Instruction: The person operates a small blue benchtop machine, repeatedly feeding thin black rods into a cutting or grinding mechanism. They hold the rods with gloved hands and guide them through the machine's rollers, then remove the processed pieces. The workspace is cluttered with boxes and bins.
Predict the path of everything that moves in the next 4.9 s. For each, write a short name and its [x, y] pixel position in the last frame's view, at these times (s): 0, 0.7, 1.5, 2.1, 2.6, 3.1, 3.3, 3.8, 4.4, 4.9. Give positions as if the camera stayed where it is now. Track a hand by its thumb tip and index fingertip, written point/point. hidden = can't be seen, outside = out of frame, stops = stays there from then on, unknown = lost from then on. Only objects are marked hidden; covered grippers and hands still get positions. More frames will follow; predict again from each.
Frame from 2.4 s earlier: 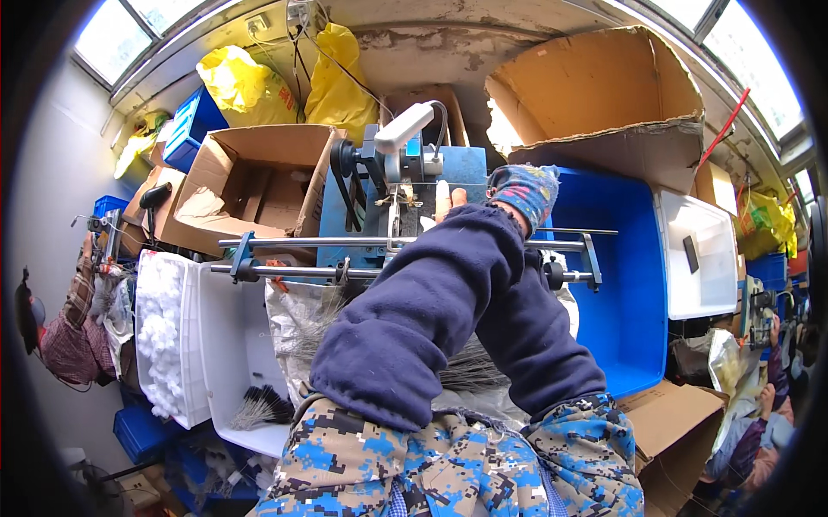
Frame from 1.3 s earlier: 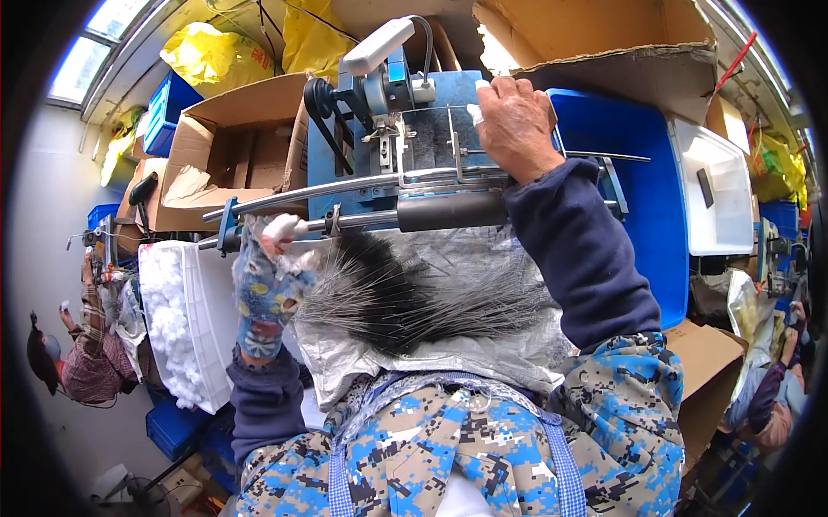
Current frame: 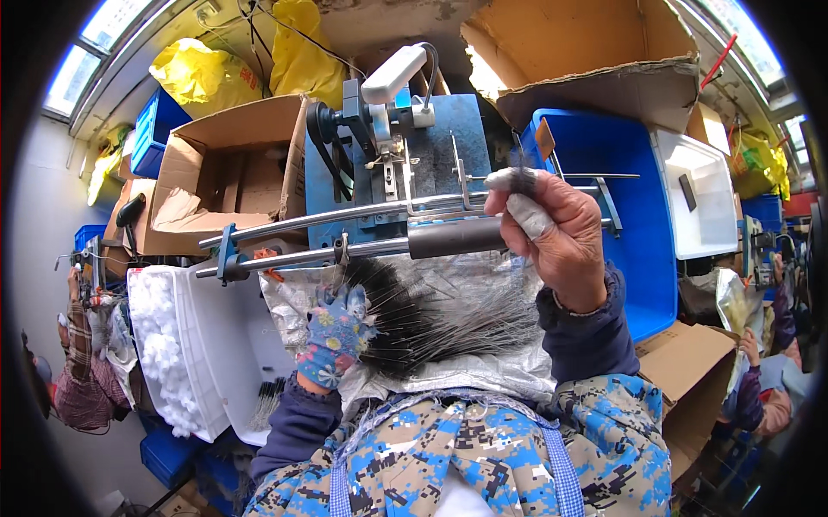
sliding carriage with black roller grip: [458, 237] [458, 237] [458, 237] [455, 238] [421, 242] [458, 239] stops
thin black-tipped wire rod: [520, 168] [481, 134] [482, 133] [469, 134] [446, 135] [482, 140] hidden hidden hidden hidden
thin black-tipped wire rod: hidden hidden hidden hidden hidden [371, 305] [335, 307] [480, 162] [478, 134] [478, 137]
left hand: [363, 319]/[363, 292] [360, 324]/[366, 304] [369, 322]/[376, 310] [381, 328]/[383, 310] [370, 329]/[373, 314] [354, 317]/[351, 306] [323, 317]/[319, 303] [294, 335]/[272, 302] [247, 340]/[247, 322] [303, 357]/[305, 341]
right hand: [504, 206]/[486, 192] [435, 148]/[431, 142] [428, 145]/[426, 139] [443, 187]/[458, 144] [412, 191]/[428, 142] [499, 156]/[487, 150] [510, 270]/[492, 249] [486, 180]/[475, 167] [430, 146]/[429, 141] [429, 148]/[427, 143]

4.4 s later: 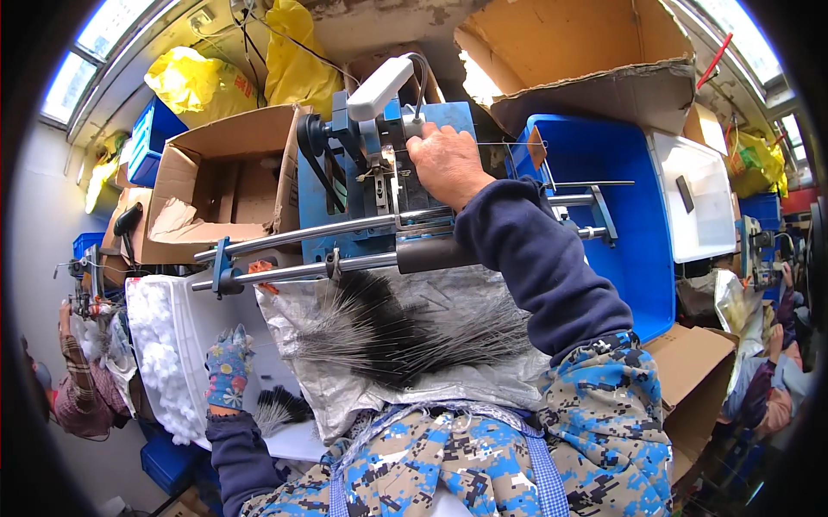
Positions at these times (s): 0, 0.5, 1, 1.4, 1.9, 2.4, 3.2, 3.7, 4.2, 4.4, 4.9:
sliding carriage with black roller grip: [448, 253] [448, 253] [448, 253] [448, 253] [430, 253] [452, 252] stops
thin black-tipped wire rod: [471, 143] [470, 146] [468, 145] [466, 143] [448, 144] [464, 144] hidden hidden hidden hidden hidden
thin black-tipped wire rod: hidden hidden hidden [374, 341] [383, 335] [372, 336] [406, 323] [481, 146] [471, 143] stops
left hand: [245, 350]/[245, 332] [299, 368]/[302, 353] [338, 367]/[344, 352] [348, 368]/[351, 353] [360, 364]/[361, 348] [357, 360]/[357, 348] [394, 353]/[397, 338] [348, 333]/[333, 305] [344, 342]/[334, 305] [342, 340]/[334, 309] [354, 355]/[337, 318]
right hand: [422, 157]/[421, 151] [421, 159]/[419, 154] [420, 157]/[417, 153] [429, 168]/[441, 143] [414, 195]/[434, 151] [443, 191]/[454, 157] [428, 307]/[406, 278] [426, 158]/[426, 151] [419, 159]/[417, 153] [419, 160]/[417, 155] [423, 160]/[424, 149]

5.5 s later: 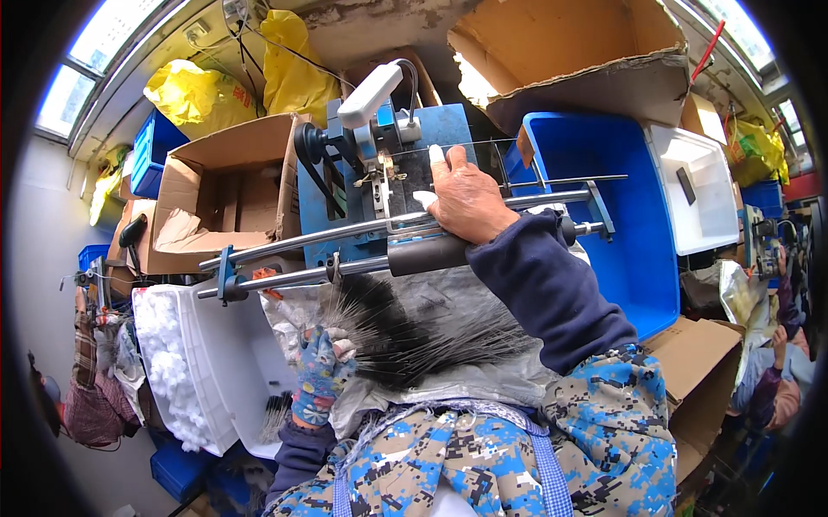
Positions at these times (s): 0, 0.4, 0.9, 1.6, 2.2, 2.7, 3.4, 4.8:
sliding carriage with black roller grip: [439, 255] [383, 264] [444, 254] stops
thin black-tipped wire rod: [450, 145] [408, 153] [460, 146] hidden hidden hidden hidden hidden
thin black-tipped wire rod: hidden hidden hidden [373, 317] [464, 143] stops
left hand: [343, 348]/[342, 334] [355, 350]/[358, 344] [352, 345]/[348, 337] [377, 344]/[374, 324] [343, 344]/[338, 322] [359, 348]/[358, 326] [370, 353]/[368, 331] [377, 345]/[376, 329]
right hand: [423, 198]/[440, 153] [380, 209]/[396, 160] [470, 152]/[466, 136] [379, 330]/[360, 318] [414, 159]/[415, 157] stops

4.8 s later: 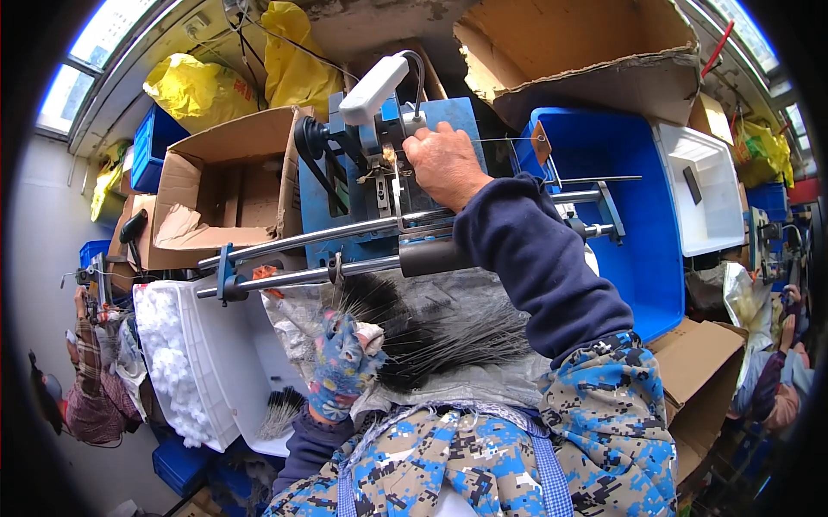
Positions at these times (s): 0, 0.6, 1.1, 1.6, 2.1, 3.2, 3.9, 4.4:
sliding carriage with black roller grip: [450, 257] [450, 257] [446, 255] [404, 261] [454, 253] stops
thin black-tipped wire rod: [468, 140] [464, 141] [458, 141] [424, 146] [462, 139] [553, 129] hidden hidden
thin black-tipped wire rod: hidden hidden hidden hidden hidden hidden [405, 334] [499, 156]
left hand: [380, 345]/[380, 330] [377, 351]/[374, 335] [386, 346]/[389, 336] [379, 352]/[381, 339] [380, 355]/[376, 335] [347, 355]/[334, 342] [389, 350]/[380, 329] [350, 338]/[344, 313]
right hand: [419, 160]/[417, 156] [437, 171]/[441, 141] [433, 194]/[448, 149] [395, 202]/[412, 153] [478, 151]/[472, 136] [578, 137]/[580, 138] [408, 318]/[388, 315] [444, 161]/[440, 157]

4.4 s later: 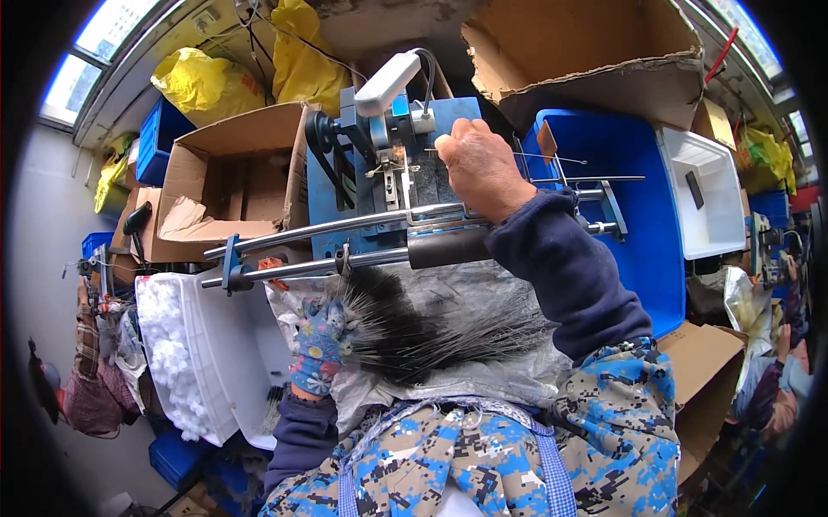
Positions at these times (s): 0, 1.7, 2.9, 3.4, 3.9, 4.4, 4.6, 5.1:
thin black-tipped wire rod: [505, 154] [471, 139] [474, 138] hidden hidden hidden hidden hidden
thin black-tipped wire rod: hidden hidden hidden [391, 317] [486, 141] [479, 142] stops
left hand: [353, 333]/[348, 307] [365, 348]/[353, 317] [357, 331]/[355, 311] [404, 339]/[391, 309] [351, 320]/[337, 294] [351, 325]/[333, 296] [350, 321]/[336, 297] [344, 325]/[343, 307]
right hand: [451, 157]/[447, 153] [443, 176]/[454, 140] [489, 150]/[483, 140] [392, 327]/[377, 314] [435, 152]/[433, 146] [430, 156]/[427, 151] stops

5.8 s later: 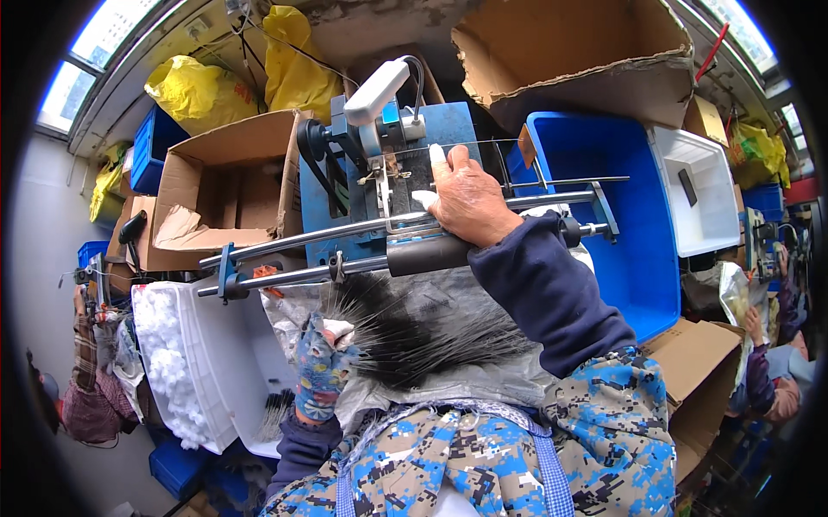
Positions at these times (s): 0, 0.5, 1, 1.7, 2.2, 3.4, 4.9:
thin black-tipped wire rod: [452, 145] [449, 144] [465, 163] hidden hidden hidden hidden
thin black-tipped wire rod: hidden hidden hidden [445, 158] [469, 145] [460, 144] [459, 144]
left hand: [349, 342]/[348, 327] [341, 345]/[336, 329] [319, 334]/[316, 328] [359, 336]/[340, 307] [357, 334]/[359, 319] [376, 346]/[375, 333] [373, 346]/[370, 330]
right hand: [422, 198]/[439, 154] [431, 203]/[442, 164] [495, 179]/[487, 179] [442, 165]/[428, 159] [422, 159]/[418, 155] [436, 183]/[445, 152] [461, 169]/[473, 141]

